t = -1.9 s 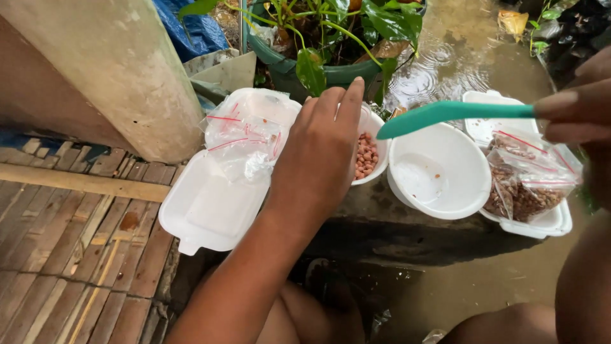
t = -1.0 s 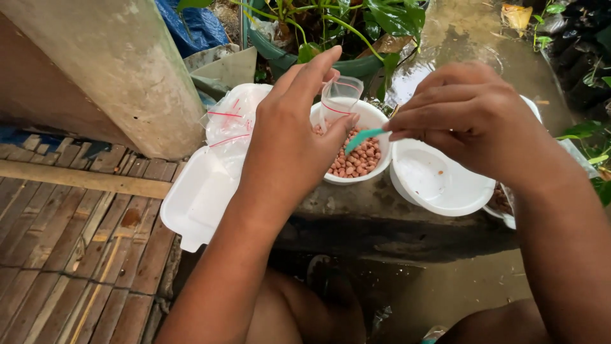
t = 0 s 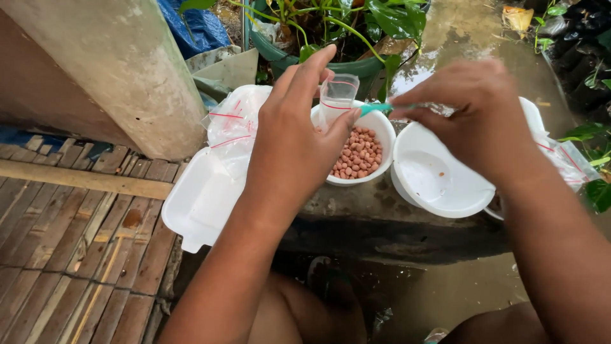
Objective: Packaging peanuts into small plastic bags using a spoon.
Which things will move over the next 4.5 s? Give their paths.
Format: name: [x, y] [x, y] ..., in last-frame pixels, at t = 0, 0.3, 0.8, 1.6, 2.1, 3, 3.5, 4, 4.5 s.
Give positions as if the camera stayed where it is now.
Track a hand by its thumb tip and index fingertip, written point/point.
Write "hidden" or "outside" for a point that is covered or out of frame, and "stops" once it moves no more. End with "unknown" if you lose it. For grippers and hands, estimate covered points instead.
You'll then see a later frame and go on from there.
green plastic spoon: [378, 108] [376, 131] [378, 136] [441, 84] [402, 85] [381, 128] [433, 88] [400, 87] [408, 101]
small clear zip bag with red stripe: [337, 101] [335, 103] [339, 111] [350, 122] [356, 128] [344, 117] [346, 120] [353, 124] [346, 119]
left hand: [350, 117]/[333, 50] [348, 120]/[332, 51] [350, 129]/[337, 60] [362, 136]/[340, 66] [370, 144]/[351, 75] [355, 135]/[335, 63] [359, 138]/[339, 66] [364, 140]/[349, 69] [357, 139]/[340, 64]
right hand: [399, 116]/[397, 108] [408, 132]/[401, 125] [397, 116]/[397, 109] [493, 42]/[489, 55] [432, 55]/[451, 59] [401, 102]/[404, 113] [479, 51]/[476, 63] [441, 55]/[456, 58] [428, 77]/[438, 76]

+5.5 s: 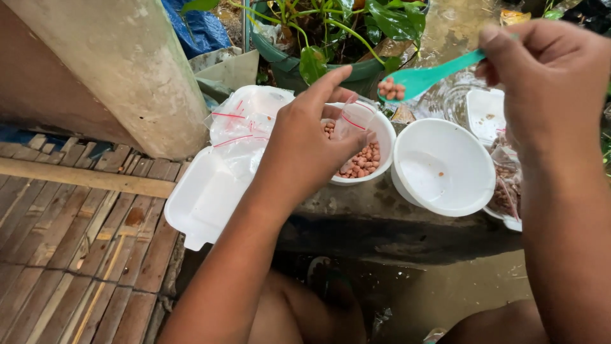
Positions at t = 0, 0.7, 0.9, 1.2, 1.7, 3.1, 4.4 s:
green plastic spoon: [434, 74] [414, 73] [370, 132] [373, 135] [424, 90] [398, 123] [408, 88]
small clear zip bag with red stripe: [352, 124] [346, 121] [341, 117] [340, 116] [349, 122] [355, 121] [358, 122]
left hand: [364, 141]/[347, 73] [358, 138]/[340, 66] [355, 138]/[336, 69] [348, 138]/[335, 63] [360, 138]/[343, 66] [362, 138]/[349, 67] [367, 140]/[354, 68]
right hand: [491, 34]/[487, 45] [453, 42]/[465, 47] [396, 114]/[395, 104] [391, 114]/[392, 121] [470, 55]/[466, 66] [427, 90]/[428, 101] [431, 72]/[438, 71]

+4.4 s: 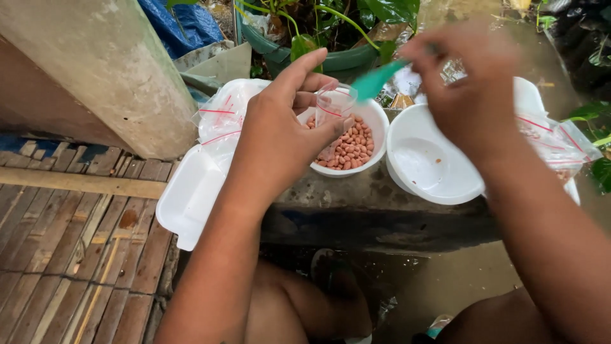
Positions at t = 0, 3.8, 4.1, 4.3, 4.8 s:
green plastic spoon: [384, 74] hidden [406, 50] [353, 86] [370, 88]
small clear zip bag with red stripe: [331, 113] [319, 112] [325, 108] [320, 111] [316, 107]
left hand: [343, 131]/[322, 55] [335, 131]/[314, 76] [337, 129]/[315, 60] [334, 130]/[310, 54] [328, 127]/[303, 49]

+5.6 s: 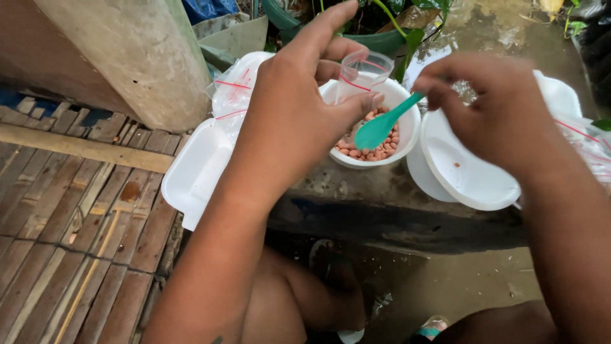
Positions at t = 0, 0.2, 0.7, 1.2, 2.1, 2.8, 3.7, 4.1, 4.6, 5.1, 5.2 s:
green plastic spoon: [391, 117] [410, 92] [396, 105] [440, 72] [416, 62] [416, 100] [384, 78] [406, 95] [454, 66] [424, 61] [412, 67]
small clear zip bag with red stripe: [359, 84] [357, 86] [358, 89] [362, 91] [361, 98] [359, 95] [358, 101] [356, 92] [359, 102] stops
left hand: [369, 110]/[351, 10] [368, 111]/[349, 12] [366, 111]/[348, 18] [370, 114]/[354, 28] [372, 119]/[362, 33] [368, 120]/[354, 27] [364, 120]/[355, 32] [360, 116]/[354, 25] [369, 121]/[354, 33] [370, 120]/[345, 22] [367, 121]/[345, 23]
right hand: [425, 84]/[429, 78] [448, 60]/[452, 54] [426, 81]/[429, 77] [495, 28]/[490, 36] [459, 40]/[467, 41] [463, 60]/[459, 70] [421, 73]/[419, 62] [439, 69]/[442, 84] [516, 28]/[508, 37] [474, 27]/[489, 23] [455, 47]/[475, 45]

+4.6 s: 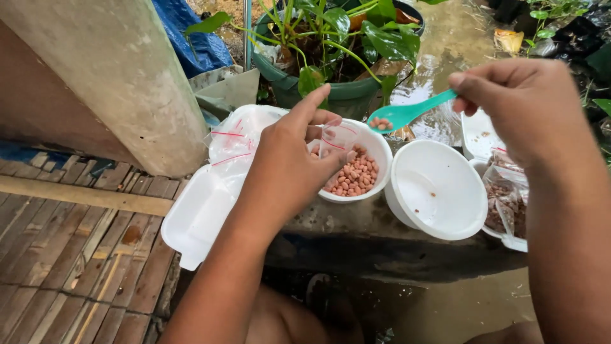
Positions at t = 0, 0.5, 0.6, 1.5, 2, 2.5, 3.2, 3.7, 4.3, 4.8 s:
green plastic spoon: [414, 110] [384, 110] [374, 115] [389, 134] [388, 110] [386, 84] [381, 143] [421, 94] [402, 108] [383, 143]
right hand: [458, 80]/[454, 87] [419, 84]/[430, 80] [406, 100]/[420, 98] [422, 107]/[423, 107] unknown

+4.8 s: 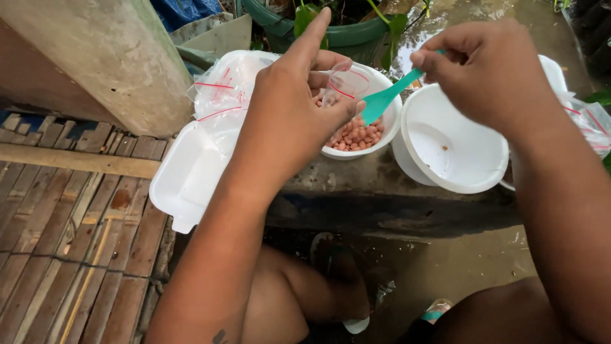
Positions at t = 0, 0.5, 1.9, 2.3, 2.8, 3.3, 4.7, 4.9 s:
green plastic spoon: [391, 92] [400, 101] [407, 19] [377, 87] [399, 90] [413, 27] [413, 66] [429, 27]
right hand: [423, 61]/[427, 57] [430, 62]/[430, 55] [474, 1]/outside [402, 77]/[401, 73] [438, 52]/[436, 54] outside/[479, 4] [461, 18]/[457, 31] outside

